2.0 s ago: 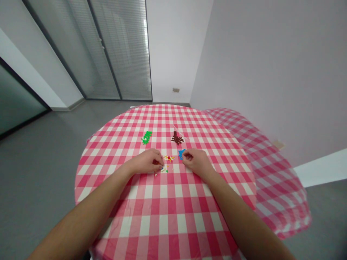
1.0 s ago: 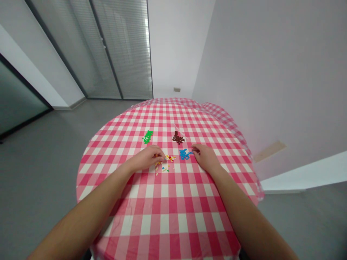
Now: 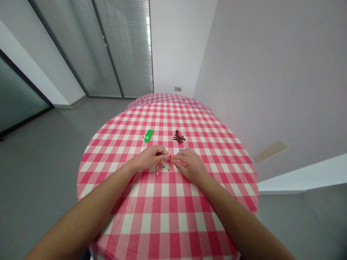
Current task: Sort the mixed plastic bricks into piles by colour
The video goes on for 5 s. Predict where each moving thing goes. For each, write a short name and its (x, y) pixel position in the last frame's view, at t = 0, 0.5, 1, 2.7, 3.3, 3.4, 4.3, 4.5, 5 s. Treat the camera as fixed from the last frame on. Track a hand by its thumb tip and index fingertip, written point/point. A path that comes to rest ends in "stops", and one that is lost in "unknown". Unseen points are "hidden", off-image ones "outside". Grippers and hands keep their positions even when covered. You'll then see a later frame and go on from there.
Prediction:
small blue brick: (170, 158) (181, 155) (192, 157) hidden hidden hidden hidden hidden hidden
left hand: (169, 157)/(167, 161) (166, 160)/(169, 163) (165, 168)/(166, 172) (153, 144)/(155, 143) (157, 153)/(159, 155) (163, 162)/(164, 164) (149, 145)/(149, 147) (150, 149)/(149, 150) (150, 151)/(151, 153)
right hand: (173, 161)/(172, 160) (181, 156)/(181, 158) (194, 157)/(193, 159) (196, 155)/(194, 157) (192, 151)/(190, 152) (188, 153)/(185, 153) (184, 156)/(181, 155) (178, 161)/(176, 162) (170, 173)/(169, 175)

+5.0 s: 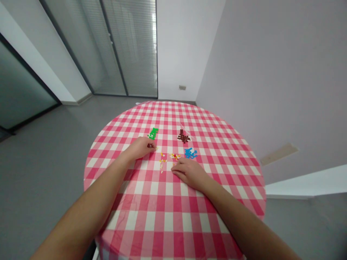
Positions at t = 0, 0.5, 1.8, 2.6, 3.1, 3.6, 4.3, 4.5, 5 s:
small green brick: (172, 170) (178, 159) (149, 139) hidden hidden hidden hidden hidden hidden
left hand: (154, 149)/(156, 151) (166, 153)/(168, 156) (148, 140)/(149, 141) (153, 147)/(158, 149) (165, 160)/(168, 164) (169, 162)/(168, 166) (150, 144)/(147, 146) (152, 147)/(150, 149) (155, 148)/(154, 149)
right hand: (174, 172)/(173, 174) (180, 161)/(177, 161) (186, 154)/(186, 154) (186, 154)/(186, 155) (186, 155)/(186, 155) (186, 155)/(186, 155) (186, 155)/(185, 155) (184, 157)/(183, 158) (180, 167)/(179, 172)

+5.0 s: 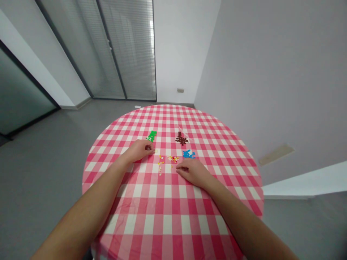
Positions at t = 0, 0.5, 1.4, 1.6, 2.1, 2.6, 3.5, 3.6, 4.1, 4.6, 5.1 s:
small white brick: (177, 170) (180, 160) (176, 161) (175, 162) (177, 163) (176, 162) (153, 150) (153, 151) hidden hidden hidden
left hand: (153, 151)/(153, 152) (168, 157)/(168, 155) (176, 161)/(177, 165) (176, 162)/(177, 164) (177, 165)/(177, 166) (175, 161)/(176, 163) (152, 151)/(152, 152) (151, 151)/(152, 152) (152, 151)/(152, 152) (155, 155)/(158, 157) (159, 157)/(162, 160)
right hand: (179, 169)/(177, 174) (181, 161)/(179, 160) (177, 162)/(183, 157) (176, 163)/(182, 159) (177, 164)/(182, 158) (178, 161)/(182, 156) (182, 157)/(184, 155) (182, 156)/(184, 155) (180, 161)/(177, 161) stops

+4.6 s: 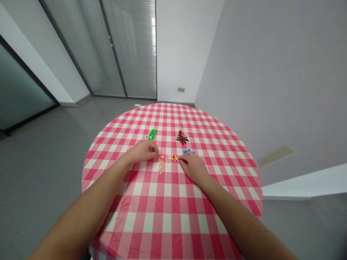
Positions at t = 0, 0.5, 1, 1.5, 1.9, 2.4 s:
small yellow brick: hidden (178, 160) (179, 156) (176, 158) (178, 164) (179, 172)
left hand: (155, 154)/(158, 156) (160, 156)/(163, 159) (164, 152)/(165, 156) (170, 161)/(173, 162) (165, 155)/(168, 157) (164, 156)/(167, 158)

